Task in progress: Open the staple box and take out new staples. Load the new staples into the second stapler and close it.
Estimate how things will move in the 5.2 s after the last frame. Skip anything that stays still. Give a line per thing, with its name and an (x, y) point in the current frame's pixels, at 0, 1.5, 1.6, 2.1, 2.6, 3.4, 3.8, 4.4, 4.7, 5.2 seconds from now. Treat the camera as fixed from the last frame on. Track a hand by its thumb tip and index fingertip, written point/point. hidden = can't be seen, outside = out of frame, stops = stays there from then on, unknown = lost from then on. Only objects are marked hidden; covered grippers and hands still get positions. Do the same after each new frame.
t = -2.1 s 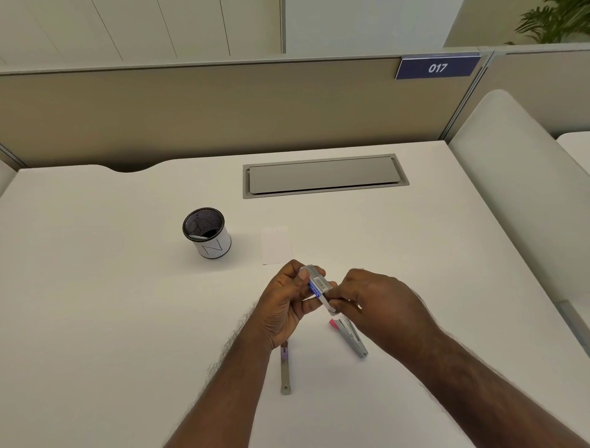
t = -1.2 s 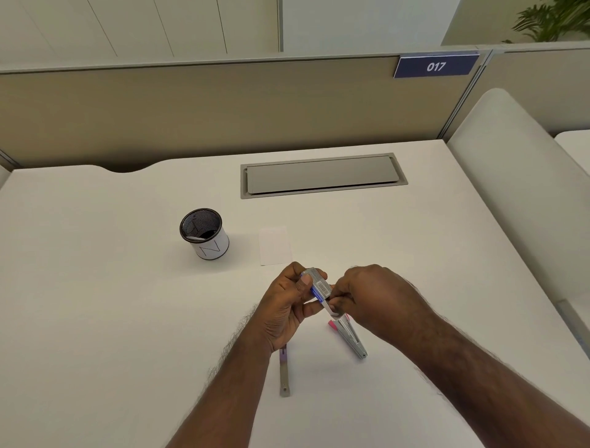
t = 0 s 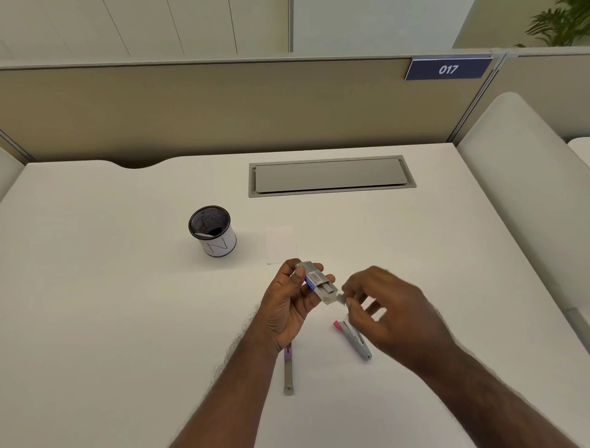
small blue staple box: (319, 284) (358, 296) (367, 293) (388, 293) (381, 301) stops
strip of staples: (341, 298) (383, 327) (389, 329) (402, 329) (349, 325) (290, 319) (290, 316) (306, 317) (307, 316) (302, 313)
silver and purple stapler: (289, 365) (289, 365) (289, 365) (289, 365) (289, 365) (280, 346) (280, 342) (289, 346) stops
left hand: (304, 267)/(306, 267) (369, 294)/(352, 291) (380, 295)/(362, 290) (400, 291)/(377, 283) (295, 293)/(289, 267) (270, 327)/(282, 322) (279, 325)/(282, 315) (290, 326)/(298, 320) (298, 327)/(305, 318) (297, 323)/(306, 313)
right hand: (350, 301)/(344, 300) (385, 331)/(388, 336) (392, 332)/(394, 338) (405, 332)/(409, 339) (351, 331)/(355, 337) (292, 325)/(289, 332) (292, 322)/(289, 329) (309, 322)/(312, 329) (314, 319)/(318, 325) (306, 312)/(307, 316)

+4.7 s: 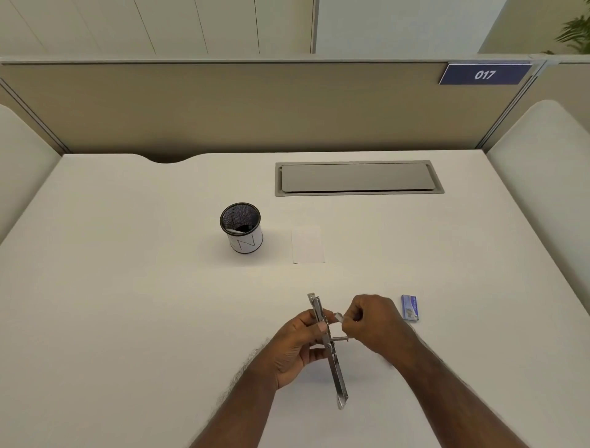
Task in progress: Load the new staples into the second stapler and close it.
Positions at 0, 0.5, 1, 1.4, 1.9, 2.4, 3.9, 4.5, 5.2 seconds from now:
strip of staples: (338, 317) (334, 313) (332, 300) (327, 306) hidden hidden hidden hidden hidden
left hand: (331, 327)/(336, 318) (329, 323)/(337, 314) (322, 314)/(333, 307) (323, 309)/(336, 310) (331, 314)/(343, 311) (330, 315)/(344, 313) (335, 318)/(347, 321) (333, 314)/(347, 312) (325, 309)/(335, 301)
right hand: (345, 321)/(349, 327) (338, 313)/(339, 317) (338, 305)/(334, 300) (331, 314)/(324, 305) (338, 318)/(323, 308) (332, 319)/(328, 310) (337, 316)/(338, 311) (334, 322)/(336, 309) (332, 313)/(339, 309)

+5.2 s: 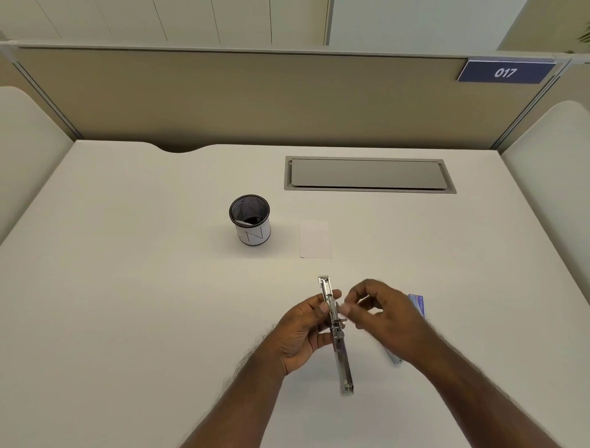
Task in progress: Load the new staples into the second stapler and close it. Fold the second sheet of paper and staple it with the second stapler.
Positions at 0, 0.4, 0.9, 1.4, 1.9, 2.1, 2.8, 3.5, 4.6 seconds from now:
silver and purple stapler: (337, 333) (342, 331) (345, 333) (329, 314) (337, 318) (333, 321) (327, 326) (321, 325) (326, 338)
left hand: (332, 304)/(342, 297) (335, 303)/(345, 296) (339, 302)/(349, 296) (321, 293)/(327, 285) (336, 317)/(341, 300) (334, 322)/(336, 302) (323, 316)/(337, 318) (299, 317)/(294, 286) (297, 317)/(287, 288)
right hand: (339, 308)/(347, 305) (348, 311)/(347, 312) (340, 303)/(330, 288) (348, 340)/(350, 327) (343, 309)/(332, 305) (339, 318)/(329, 312) (317, 317)/(326, 318) (311, 327)/(326, 320) (304, 259)/(309, 255)

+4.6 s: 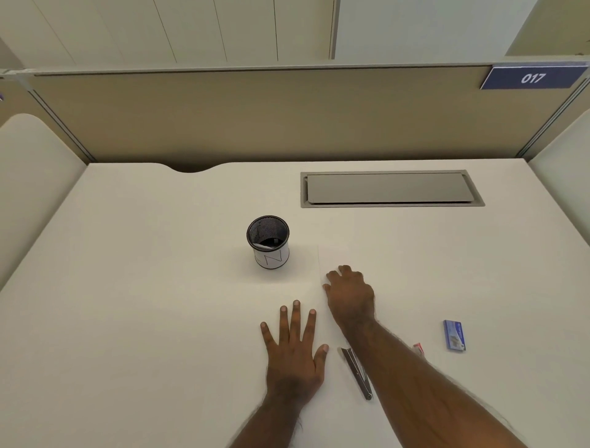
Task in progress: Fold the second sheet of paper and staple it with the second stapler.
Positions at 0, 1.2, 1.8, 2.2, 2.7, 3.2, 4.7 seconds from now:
silver and purple stapler: (358, 373) (358, 373) (358, 373) (358, 373) (358, 373) (358, 373) (385, 334)
small white sheet of paper: (334, 260) (346, 312) (364, 327) (364, 335) (366, 348) (364, 357) (335, 317)
left hand: (324, 348)/(311, 315) (326, 304)/(337, 303) (325, 289)/(346, 303) (339, 314)/(341, 301) (345, 323)/(350, 308) (347, 313)/(351, 318) (317, 301)/(322, 288)
right hand: (328, 283)/(332, 277) (340, 338)/(341, 330) (381, 310)/(374, 305) (402, 326)/(374, 313) (366, 320)/(363, 322) (363, 327)/(363, 330) (373, 327)/(361, 314)

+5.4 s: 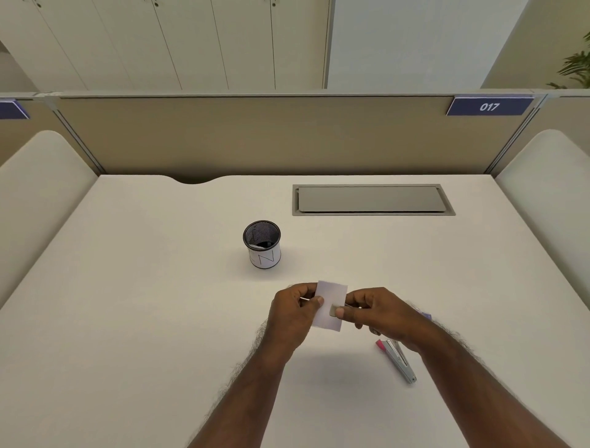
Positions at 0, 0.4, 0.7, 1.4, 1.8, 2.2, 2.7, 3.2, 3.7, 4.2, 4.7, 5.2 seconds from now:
silver and purple stapler: (345, 313) (343, 311) (343, 312) (339, 345) (340, 360) stops
small white sheet of paper: (329, 305) (331, 305) (331, 306) (305, 290) (311, 266) (331, 201) (351, 177) (330, 154) (340, 164) (350, 178) (350, 190) (325, 235)
left hand: (318, 298)/(323, 287) (321, 299)/(327, 289) (319, 301)/(328, 294) (295, 297)/(297, 294) (302, 272)/(300, 263) (311, 201)/(317, 201) (308, 181)/(305, 170) (319, 162)/(330, 153) (331, 158)/(339, 157) (341, 172)/(350, 177) (339, 190)/(351, 190) (310, 224)/(321, 225)
right hand: (333, 307)/(334, 312) (334, 307)/(340, 317) (333, 309)/(336, 315) (325, 342)/(338, 339) (327, 308)/(339, 303) (347, 198)/(337, 200) (368, 176)/(365, 175) (347, 180)/(343, 159) (358, 159)/(349, 157) (358, 172)/(347, 180) (345, 203)/(340, 198) (345, 229)/(346, 215)

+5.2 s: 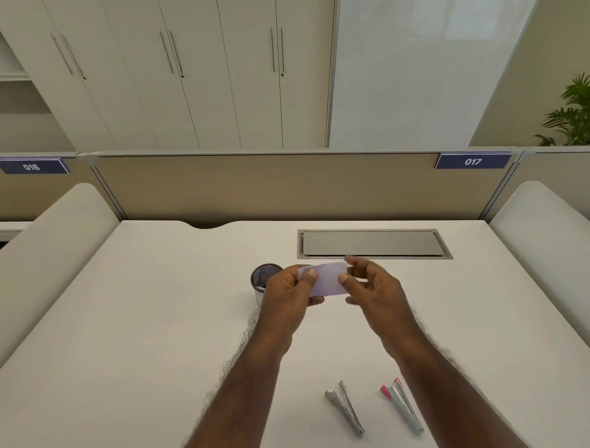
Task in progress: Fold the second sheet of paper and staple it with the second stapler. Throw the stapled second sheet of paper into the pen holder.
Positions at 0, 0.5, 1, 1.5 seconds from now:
small white sheet of paper: (324, 279) (319, 303) (270, 277) (261, 285)
left hand: (311, 269)/(321, 269) (288, 316)/(285, 296) (271, 358)/(263, 336) (270, 357)/(262, 333)
right hand: (342, 274)/(343, 261) (336, 302)/(332, 296) (284, 272)/(280, 272) (270, 276)/(270, 282)

